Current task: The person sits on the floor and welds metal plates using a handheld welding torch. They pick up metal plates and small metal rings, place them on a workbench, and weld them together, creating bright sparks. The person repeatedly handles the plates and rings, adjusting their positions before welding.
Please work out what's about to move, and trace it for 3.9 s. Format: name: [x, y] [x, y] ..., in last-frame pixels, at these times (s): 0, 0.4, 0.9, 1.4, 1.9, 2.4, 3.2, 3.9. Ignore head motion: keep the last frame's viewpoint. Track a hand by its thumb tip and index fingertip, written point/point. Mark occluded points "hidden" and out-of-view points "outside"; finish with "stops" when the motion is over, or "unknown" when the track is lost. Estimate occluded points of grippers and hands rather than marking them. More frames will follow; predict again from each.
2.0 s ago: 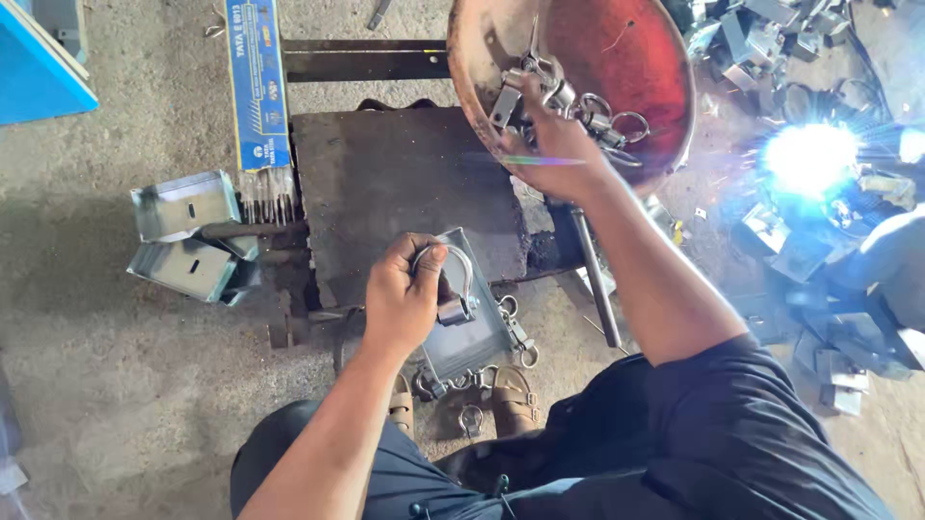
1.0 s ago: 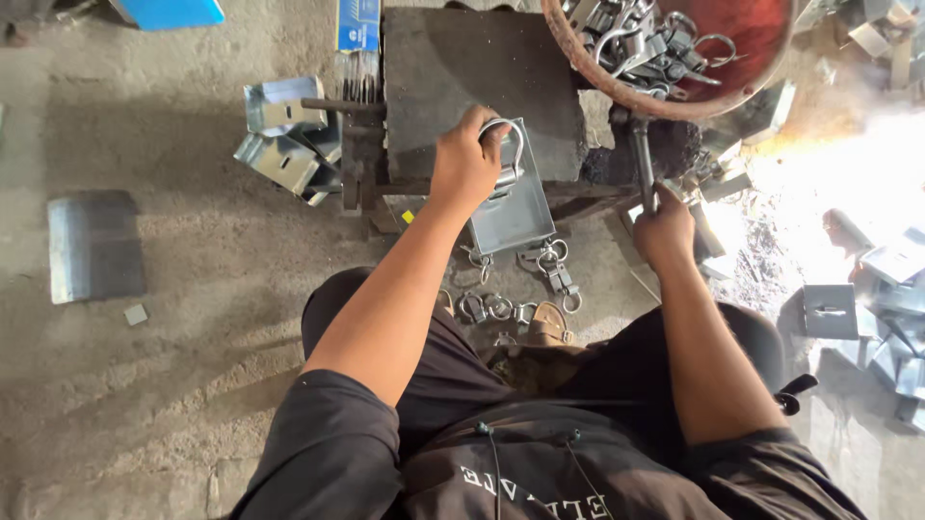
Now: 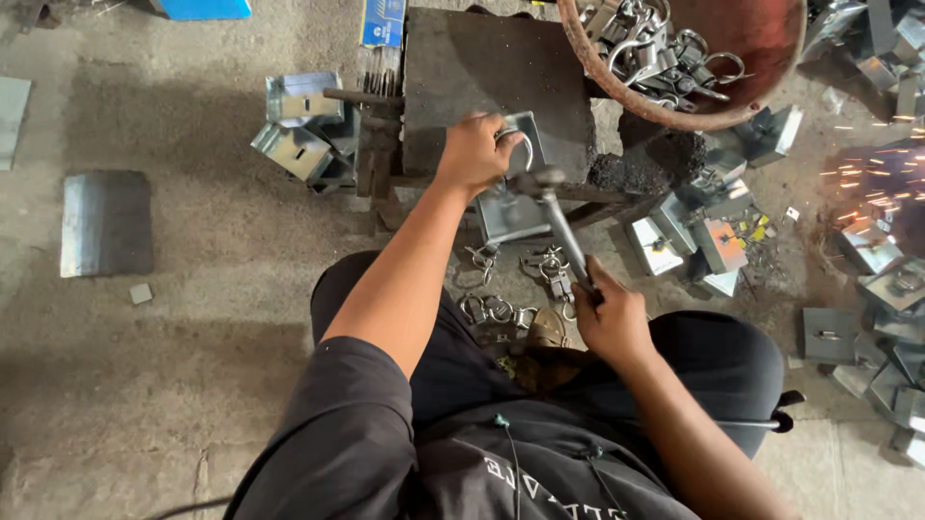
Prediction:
slotted metal box plate: [510, 183] [510, 183] [523, 198] [544, 169] [549, 150] stops
metal-handled hammer: [558, 224] [730, 264] [647, 203] [658, 198] [672, 209] stops
welding electrode holder with cable: hidden hidden hidden hidden hidden [749, 427] [736, 286] [679, 272]
left hand: [520, 131]/[504, 133] [504, 130]/[495, 118] [512, 145]/[506, 131] [523, 240]/[518, 210] [518, 141]/[520, 139] [518, 108]/[505, 100] [491, 96]/[490, 90] [493, 102]/[488, 99]
right hand: [584, 287]/[593, 269] [642, 278]/[653, 269] [638, 254]/[656, 242] [641, 241]/[654, 217] [708, 263]/[724, 243] [775, 400]/[746, 398] [685, 286]/[738, 264] [634, 285]/[676, 260]

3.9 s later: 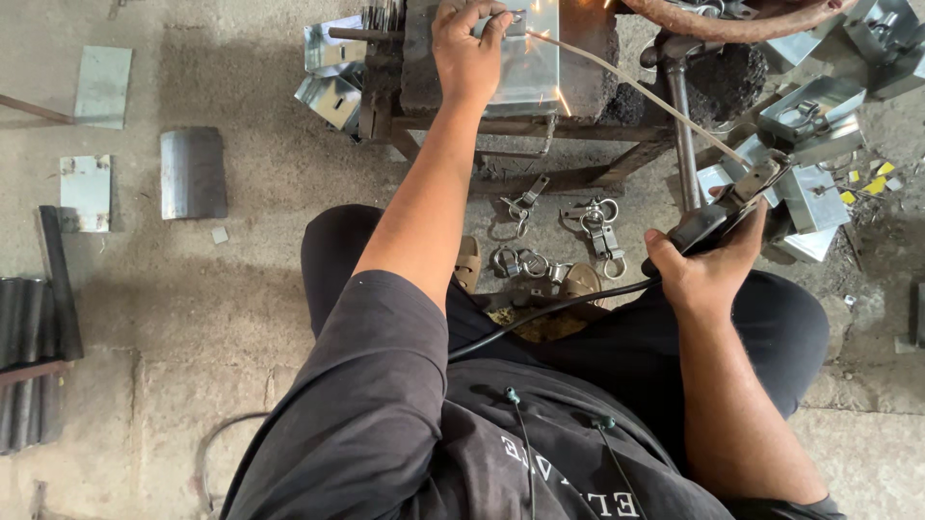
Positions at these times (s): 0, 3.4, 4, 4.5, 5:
slotted metal box plate: [522, 58] [522, 58] [522, 58] [522, 58] [561, 41]
welding electrode holder with cable: [715, 217] [704, 228] [701, 224] [731, 230] [759, 223]
left hand: [507, 16]/[501, 12] [500, 18]/[472, 25] unknown
right hand: [655, 232]/[716, 203] [638, 242]/[700, 216] [638, 242]/[706, 212] [720, 225]/[751, 200] [768, 216]/[781, 198]

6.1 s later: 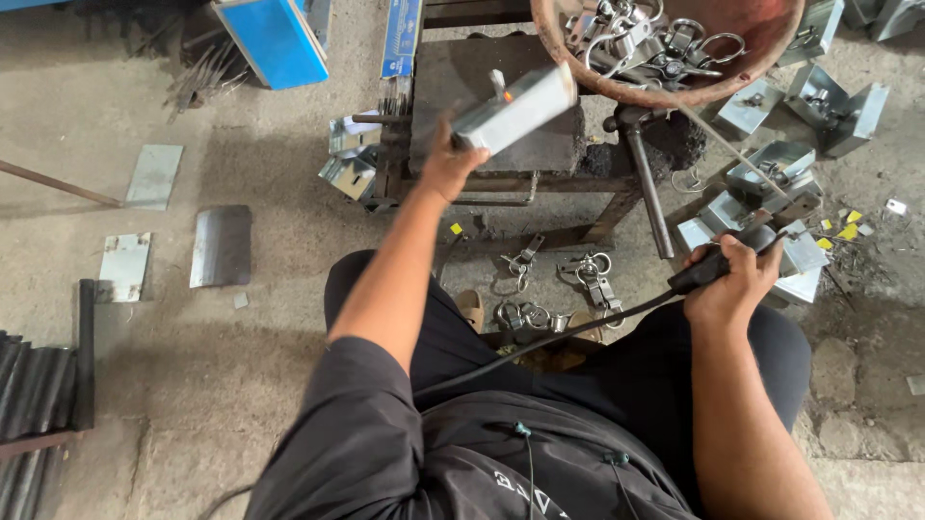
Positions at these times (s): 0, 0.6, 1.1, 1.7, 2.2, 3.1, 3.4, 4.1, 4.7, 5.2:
slotted metal box plate: [516, 110] [504, 135] stops
welding electrode holder with cable: [744, 243] [688, 231] [683, 231] [686, 230] [690, 227] [470, 296] [460, 274] [453, 259] [453, 257] [455, 246]
left hand: [487, 154]/[455, 101] [447, 181]/[447, 101] [442, 181]/[446, 109] [444, 182]/[447, 112] [445, 180]/[449, 109] [565, 296]/[567, 250] [573, 293]/[575, 249] [583, 295]/[588, 253] [585, 295]/[590, 255] [572, 292]/[580, 252]
right hand: [731, 240]/[758, 212] [658, 236]/[693, 211] [650, 238]/[688, 209] [652, 237]/[685, 208] [658, 231]/[686, 203] [452, 315]/[454, 262] [446, 295]/[443, 243] [443, 282]/[435, 230] [443, 280]/[440, 225] [446, 271]/[448, 219]

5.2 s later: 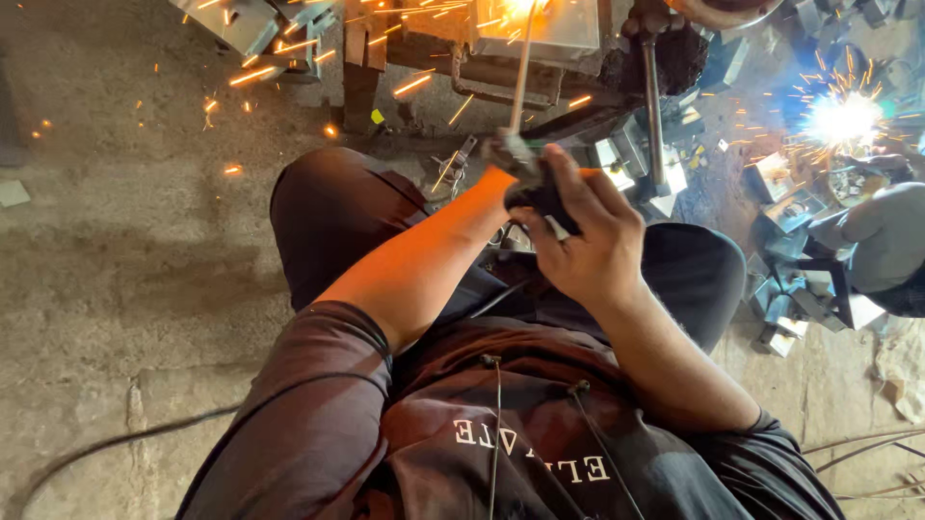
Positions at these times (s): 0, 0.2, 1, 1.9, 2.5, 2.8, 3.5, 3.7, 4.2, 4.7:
slotted metal box plate: [538, 23] [538, 23] [507, 21] [754, 292] hidden hidden hidden hidden hidden hidden
welding electrode holder with cable: [535, 181] [671, 163] [654, 344] [664, 350] hidden hidden hidden hidden hidden hidden
slotted metal box plate: outside outside outside outside outside outside [239, 61] [254, 91] [212, 62] [304, 84]
left hand: [537, 223]/[543, 181] [532, 220]/[539, 167] [481, 70]/outside [649, 254]/[673, 220] [324, 179]/[314, 171] [314, 173]/[295, 157] [298, 111]/[298, 108] [297, 130]/[299, 127] [236, 111]/[223, 109] unknown
right hand: [521, 212]/[557, 149] [643, 175]/[673, 153] [666, 338]/[648, 348] [719, 364]/[707, 372] [663, 232]/[659, 234] [596, 252]/[594, 255] [567, 289]/[570, 285] [567, 287]/[570, 283] [548, 274]/[550, 271] [554, 257]/[556, 250]

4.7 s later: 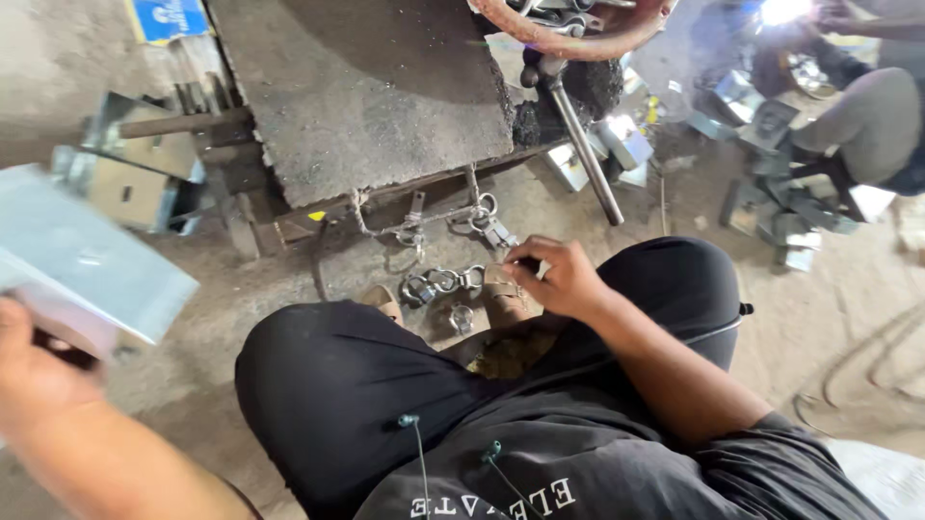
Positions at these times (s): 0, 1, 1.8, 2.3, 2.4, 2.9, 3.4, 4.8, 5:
metal-handled hammer: [578, 137] [578, 137] [578, 137] [581, 107] [579, 103] [652, 92] [602, 173] [598, 129] [597, 113]
slotted metal box plate: [204, 167] [437, 158] [437, 158] [437, 158] [437, 158] [437, 158] [437, 158] [429, 76] [437, 72]
steel ring latch: hidden hidden [600, 197] [441, 122] [439, 124] [445, 126] [438, 119] hidden hidden
right hand: [511, 270]/[512, 261] [564, 215]/[556, 210] [599, 232]/[604, 230] [580, 163]/[601, 129] [582, 161]/[593, 134] [645, 185]/[641, 180] [586, 225]/[589, 210] [604, 183]/[610, 149] [596, 179]/[605, 149]

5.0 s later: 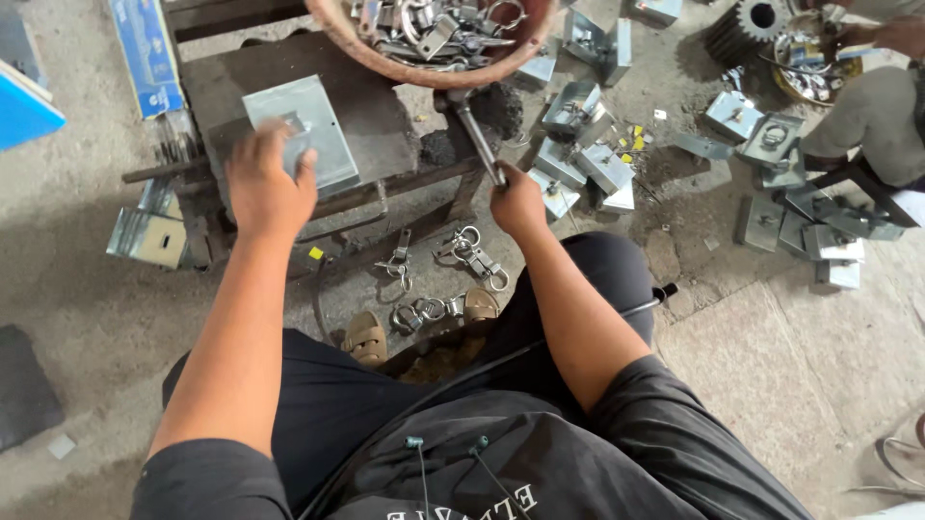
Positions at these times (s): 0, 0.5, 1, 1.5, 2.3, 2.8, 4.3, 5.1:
metal-handled hammer: [474, 134] [483, 156] stops
welding electrode holder with cable: hidden [657, 295] [657, 295] [656, 309] [626, 205] [518, 215] [499, 206] [496, 204]
left hand: [312, 163]/[296, 145] [303, 122]/[301, 119] [304, 129]/[290, 117] [297, 131]/[290, 120] [298, 119]/[291, 116] [291, 123]/[284, 118] [286, 130]/[282, 131] [290, 128]/[284, 131]
right hand: [499, 191]/[502, 163] [652, 241]/[677, 227] [632, 199]/[645, 168] [669, 299]/[654, 322] [657, 191]/[654, 176] [503, 243]/[535, 197] [476, 250]/[514, 195] [476, 249]/[511, 193]

